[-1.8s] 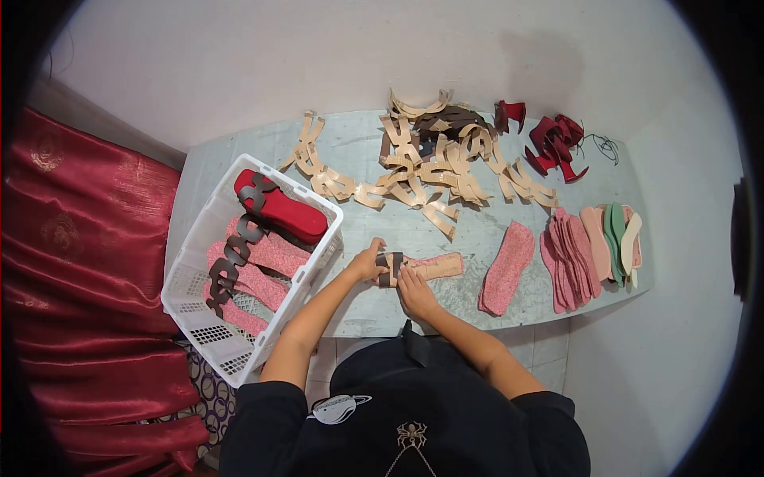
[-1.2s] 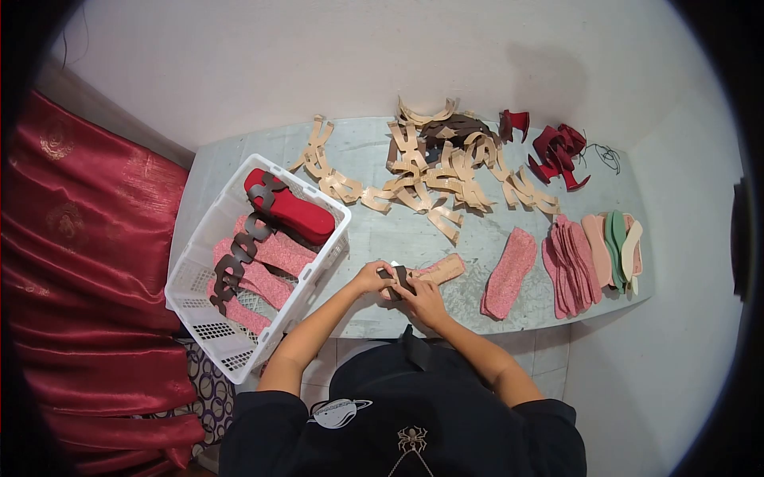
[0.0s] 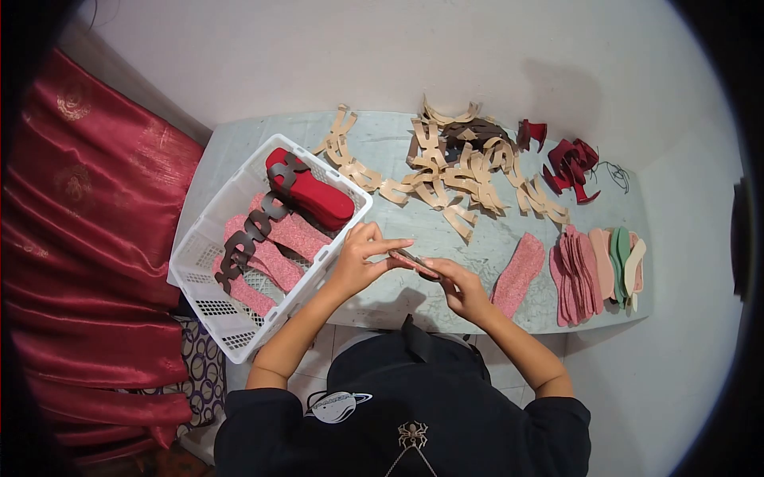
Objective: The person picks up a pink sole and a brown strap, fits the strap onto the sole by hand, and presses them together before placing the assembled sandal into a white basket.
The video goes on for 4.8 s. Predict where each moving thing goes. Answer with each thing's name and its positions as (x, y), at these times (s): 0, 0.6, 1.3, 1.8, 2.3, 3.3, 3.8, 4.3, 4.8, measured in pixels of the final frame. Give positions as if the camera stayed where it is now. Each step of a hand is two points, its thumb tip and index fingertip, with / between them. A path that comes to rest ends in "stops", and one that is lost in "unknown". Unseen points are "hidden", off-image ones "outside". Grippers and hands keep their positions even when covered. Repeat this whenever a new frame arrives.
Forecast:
pink sandal with brown strap: (420, 265) (392, 259) (376, 281) (362, 284) (317, 294) (261, 252) stops
left hand: (397, 264)/(409, 242) (360, 239)/(361, 225) (350, 253)/(349, 243) (344, 270)/(320, 246) (274, 283)/(253, 273) (226, 271)/(212, 272) (231, 270)/(214, 273) (236, 271)/(215, 273) (228, 271)/(205, 268)
right hand: (443, 281)/(427, 261) (400, 249)/(389, 226) (374, 258)/(364, 251) (348, 261)/(340, 259) (283, 280)/(276, 274) (263, 287)/(257, 277) (263, 286)/(257, 276) (264, 293)/(259, 280) (268, 307)/(266, 293)

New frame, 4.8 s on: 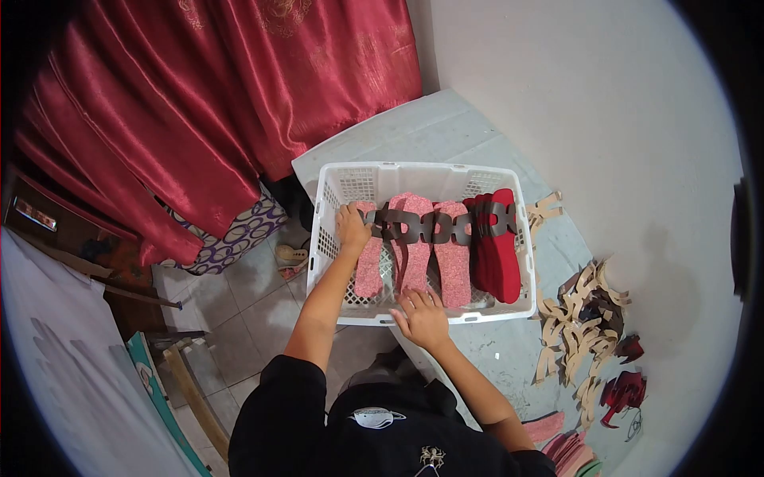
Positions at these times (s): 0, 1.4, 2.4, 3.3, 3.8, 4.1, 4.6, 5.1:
pink speckled sole: (542, 427) (542, 427) (531, 434) (536, 448) (530, 402) (530, 379) (559, 310) (556, 297)
left hand: (368, 226)/(352, 203) (490, 427)/(506, 416) (504, 445)/(503, 441) (529, 435)/(549, 421) (525, 400)/(530, 396) (532, 377)/(535, 373) (561, 308)/(566, 298) (556, 293)/(559, 282)
right hand: (394, 312)/(401, 298) (517, 427)/(520, 426) (501, 449)/(498, 451) (561, 456)/(562, 454) (572, 405)/(574, 399) (569, 382)/(571, 373) (545, 347)/(555, 339) (543, 329)/(560, 310)

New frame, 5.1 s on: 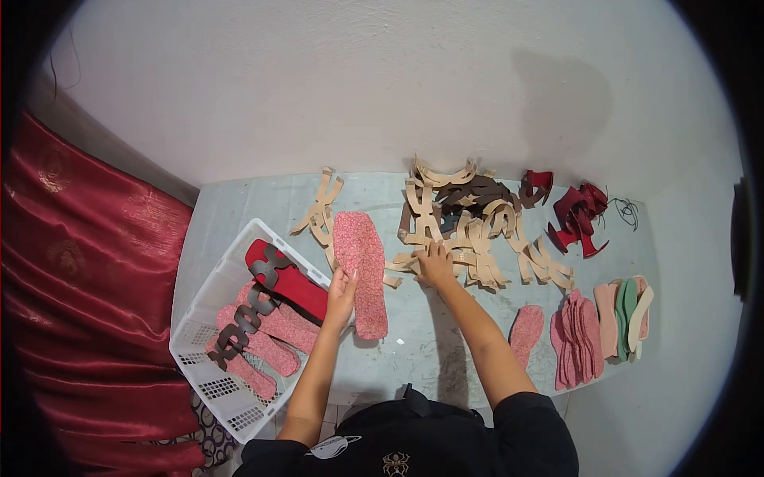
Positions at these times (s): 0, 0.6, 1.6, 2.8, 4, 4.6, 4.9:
pink speckled sole: (364, 273) (366, 274) (370, 273) (365, 276) (406, 377) (409, 386) (407, 386)
brown H-shaped strap: hidden hidden hidden (450, 210) (420, 328) (416, 334) (413, 337)
left hand: (355, 273)/(354, 259) (357, 273)/(356, 257) (361, 273)/(362, 259) (361, 273)/(361, 258) (406, 362)/(414, 344) (406, 374)/(413, 350) (391, 363)/(406, 351)
right hand: (418, 280)/(415, 251) (477, 224)/(493, 205) (432, 283)/(426, 272) (457, 194)/(453, 186) (465, 327)/(470, 304) (461, 350)/(466, 326) (460, 356)/(464, 332)

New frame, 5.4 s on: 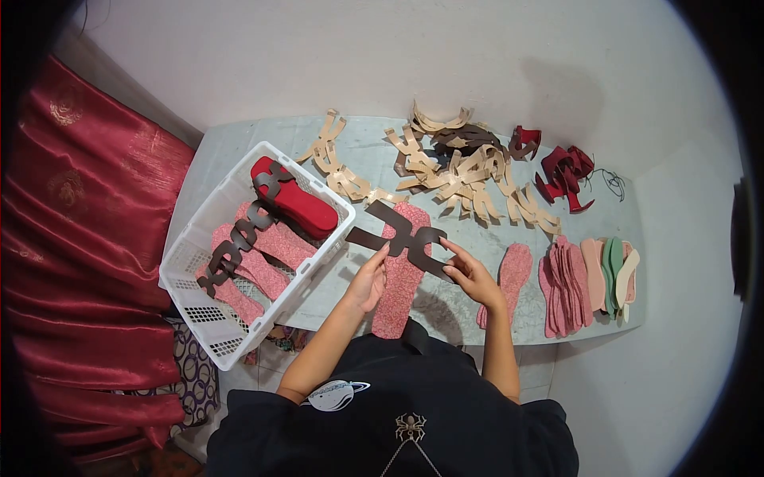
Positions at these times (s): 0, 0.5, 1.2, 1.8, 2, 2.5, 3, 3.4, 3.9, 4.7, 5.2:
pink speckled sole: (400, 271) (399, 271) (399, 272) (400, 272) (400, 272) (401, 271) (401, 271) (401, 271) (401, 272) (398, 268) (380, 287)
brown H-shaped strap: (407, 240) (405, 243) (403, 244) (405, 244) (405, 244) (406, 243) (407, 243) (406, 243) (407, 243) (404, 239) (397, 278)
left hand: (385, 245)/(404, 246) (379, 234)/(400, 238) (372, 238)/(398, 239) (401, 257)/(405, 248) (406, 264)/(405, 251) (410, 270)/(407, 253) (410, 270)/(408, 252) (402, 259)/(406, 250) (403, 259)/(406, 251) (398, 252)/(404, 247) (394, 293)/(396, 281)
right hand: (447, 270)/(444, 242) (447, 272)/(443, 240) (449, 268)/(447, 240) (450, 268)/(449, 242) (450, 268)/(448, 241) (450, 267)/(449, 239) (449, 266)/(449, 240) (449, 267)/(448, 241) (448, 266)/(447, 242) (449, 266)/(448, 242) (443, 287)/(443, 265)

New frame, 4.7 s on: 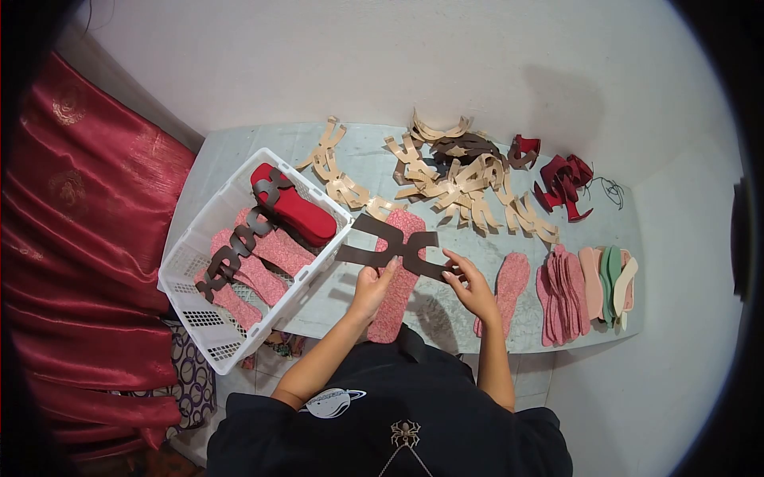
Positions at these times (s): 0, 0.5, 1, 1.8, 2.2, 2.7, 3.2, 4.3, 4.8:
pink speckled sole: (395, 277) (378, 294) stops
brown H-shaped strap: (401, 248) (394, 286) stops
left hand: (395, 261)/(401, 256) (392, 301)/(394, 289) (401, 311)/(399, 291) (396, 307)/(395, 283) (400, 305)/(397, 288) (406, 306)/(397, 289) (405, 306)/(398, 284) stops
right hand: (446, 276)/(445, 251) (440, 295)/(440, 274) (433, 312)/(434, 301) (421, 322)/(422, 306) (430, 319)/(428, 303) (425, 324)/(433, 315) (430, 318)/(425, 309) (421, 305)/(421, 298) (421, 300)/(420, 293)

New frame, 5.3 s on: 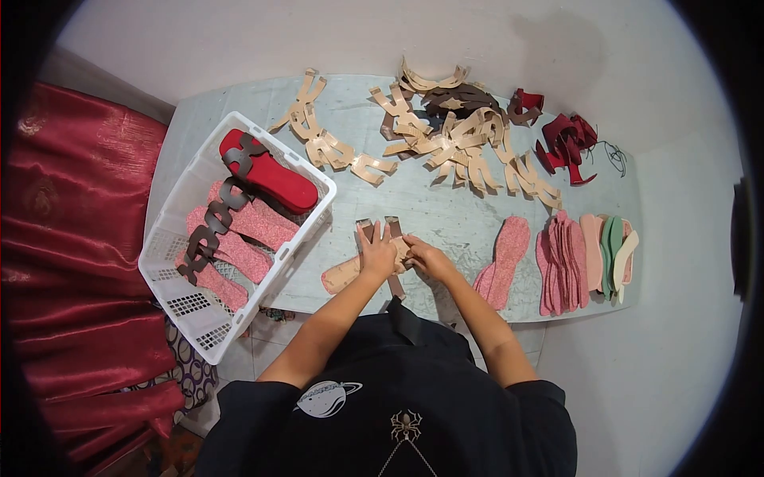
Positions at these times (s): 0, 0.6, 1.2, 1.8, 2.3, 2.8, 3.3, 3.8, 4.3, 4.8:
right hand: (409, 262)/(411, 257) (409, 262)/(413, 256) (406, 259)/(405, 250) (407, 260)/(407, 249) (407, 261)/(408, 253) (405, 261)/(407, 255) (402, 258)/(409, 254) (403, 256)/(421, 217) (410, 266)/(439, 236) (408, 264)/(446, 230)

